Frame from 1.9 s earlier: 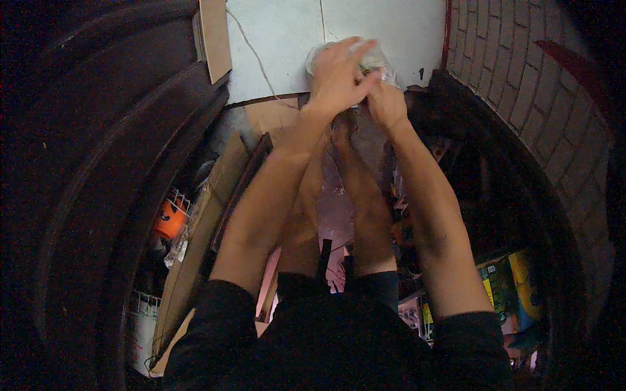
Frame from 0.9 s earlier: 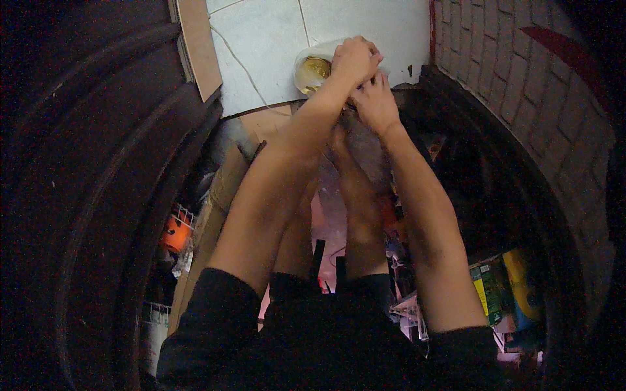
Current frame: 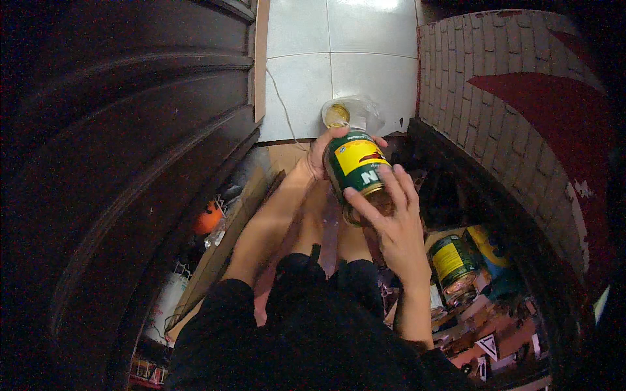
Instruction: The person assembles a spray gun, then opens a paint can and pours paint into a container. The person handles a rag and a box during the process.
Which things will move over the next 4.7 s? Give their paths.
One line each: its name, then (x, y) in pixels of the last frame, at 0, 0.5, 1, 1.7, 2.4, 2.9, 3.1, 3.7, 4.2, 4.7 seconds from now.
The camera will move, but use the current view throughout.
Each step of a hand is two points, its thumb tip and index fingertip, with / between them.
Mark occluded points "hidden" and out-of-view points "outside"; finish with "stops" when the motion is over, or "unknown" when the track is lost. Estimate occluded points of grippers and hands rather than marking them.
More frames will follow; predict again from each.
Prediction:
green and yellow paint can with gold lid: (361, 174) (376, 199) (376, 263) (366, 390) (380, 351) (373, 335) (372, 333) (400, 314) (402, 326) (402, 326)
clear plastic cup: hidden hidden hidden (406, 311) (406, 311) (406, 310) (410, 309) (409, 325) stops
left hand: (342, 123)/(382, 142) (320, 159)/(377, 139) (330, 197)/(387, 189) outside/(378, 388) (397, 357)/(404, 351) (394, 304)/(413, 296) (396, 303)/(411, 293) (373, 297)/(380, 285) (376, 312)/(380, 304) outside
right hand: (368, 220)/(359, 188) (348, 243)/(437, 193) (357, 298)/(432, 266) outside (373, 350)/(395, 356) (364, 336)/(385, 340) (364, 333)/(384, 339) (392, 312)/(411, 319) (409, 375)/(416, 373) outside

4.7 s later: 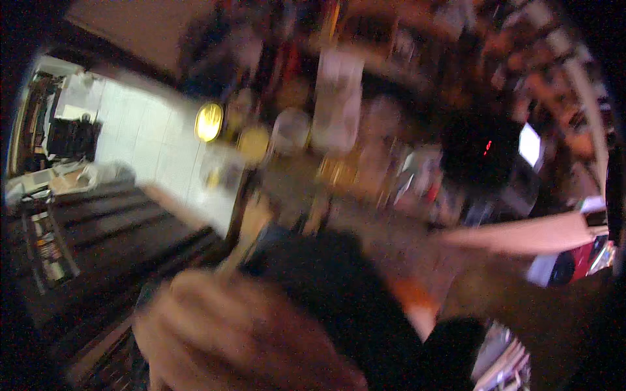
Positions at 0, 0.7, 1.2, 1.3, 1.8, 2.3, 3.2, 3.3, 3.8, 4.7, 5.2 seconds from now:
orange-handled scissors: hidden (461, 83) (461, 83) (461, 83) (461, 83) (461, 83) (457, 83) (452, 83) (430, 69) (429, 61) (429, 61)
right hand: (432, 225)/(465, 157) (451, 120)/(467, 70) (572, 210)/(586, 163) (565, 209)/(581, 164) (521, 163)/(543, 129) (487, 120)/(498, 98) (453, 92)/(464, 85) (439, 91)/(454, 83) (425, 86)/(437, 74) (439, 83)/(445, 83) (449, 82)/(454, 80)

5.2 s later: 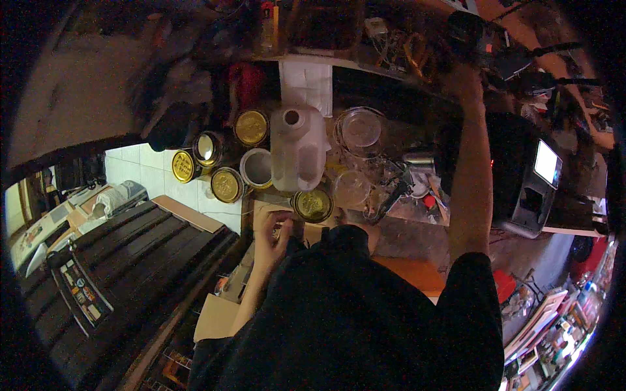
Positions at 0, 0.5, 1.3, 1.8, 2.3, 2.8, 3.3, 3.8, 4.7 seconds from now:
left hand: (292, 223)/(290, 216) (323, 223)/(301, 187) (316, 222)/(308, 180) (318, 223)/(305, 181) (318, 221)/(306, 181) (318, 222)/(306, 181) (317, 223)/(306, 180) (326, 219)/(299, 188) (318, 219)/(307, 181)
right hand: (450, 71)/(456, 67) (463, 132)/(471, 123) (335, 255)/(343, 243) (336, 251)/(341, 238) (344, 250)/(345, 235) (346, 245)/(346, 230) (344, 242)/(344, 228) (344, 257)/(347, 241) (341, 248)/(342, 236)

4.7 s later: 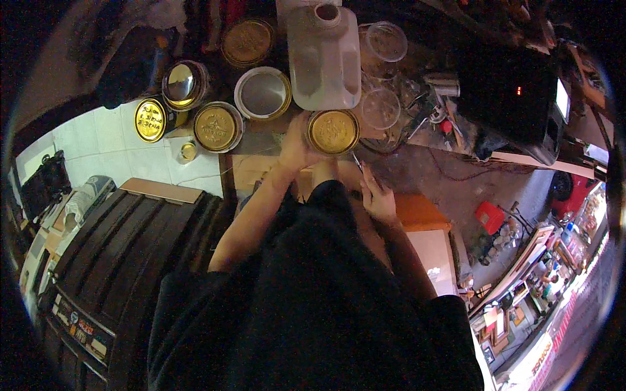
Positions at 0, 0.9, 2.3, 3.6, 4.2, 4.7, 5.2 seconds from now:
flat screwdriver: (362, 171) (356, 181) (347, 173) (351, 179) (355, 168) stops
left hand: (336, 154)/(315, 109) (337, 150)/(319, 110) (338, 153)/(319, 108) (337, 154)/(300, 118) (338, 150)/(301, 112) (330, 153)/(305, 109) (330, 154)/(305, 108)
right hand: (363, 184)/(363, 171) (360, 198)/(360, 179) (343, 188)/(348, 170) (352, 196)/(354, 174) (356, 183)/(357, 163) (360, 184)/(357, 160) (359, 187)/(357, 167)

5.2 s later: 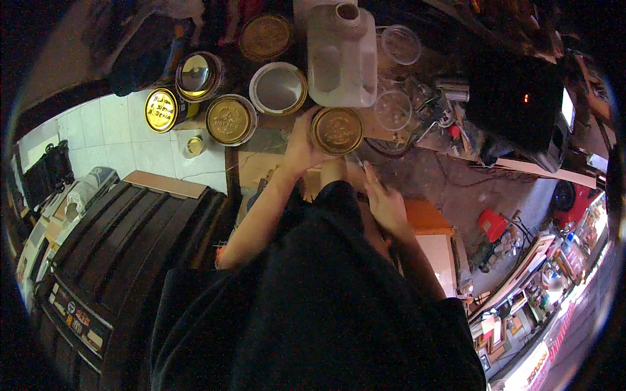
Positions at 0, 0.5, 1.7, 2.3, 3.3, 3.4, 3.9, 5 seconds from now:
flat screwdriver: (366, 170) (354, 177) (355, 168) (351, 171) (352, 172) (359, 171) (355, 173) (353, 172)
right hand: (368, 188)/(367, 168) (354, 193)/(358, 168) (351, 184)/(358, 163) (346, 190)/(352, 169) (350, 185)/(355, 166) (355, 185)/(360, 166) (357, 197)/(358, 179) (348, 191)/(355, 169)

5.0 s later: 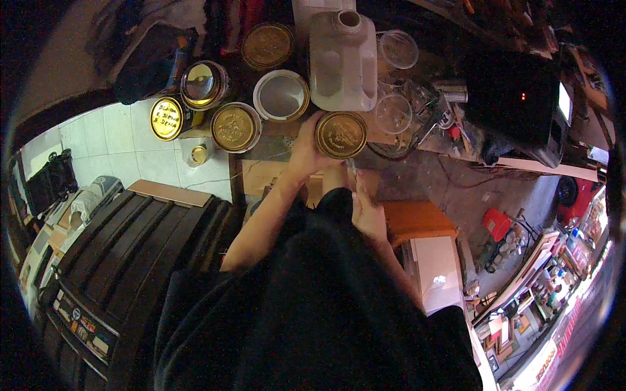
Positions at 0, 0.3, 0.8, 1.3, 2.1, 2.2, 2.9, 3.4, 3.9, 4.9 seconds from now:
green and yellow paint can with gold lid: (341, 134) (338, 134) (342, 135) (341, 136) (340, 136) (340, 135) (344, 134) (338, 135) (332, 137) (347, 117)
flat screwdriver: (356, 176) (362, 172) (357, 176) (360, 176) (345, 178) (356, 183) (445, 145) hidden hidden hidden
white plastic jug: (343, 61) (343, 61) (343, 61) (343, 61) (343, 61) (343, 61) (343, 61) (343, 61) (339, 57) (346, 37)
left hand: (345, 156)/(321, 112) (351, 155)/(318, 114) (342, 158)/(327, 111) (348, 158)/(320, 115) (349, 157)/(324, 109) (349, 159)/(323, 111) (359, 155)/(322, 116) (355, 157)/(317, 120) (355, 155)/(321, 117) (359, 146)/(333, 93)
right hand: (352, 195)/(358, 173) (361, 190)/(365, 167) (354, 196)/(360, 171) (361, 198)/(365, 172) (345, 201)/(348, 180) (355, 201)/(362, 181) (440, 146)/(454, 137) (448, 124)/(469, 120) (313, 85)/(346, 55) (359, 55)/(340, 25)

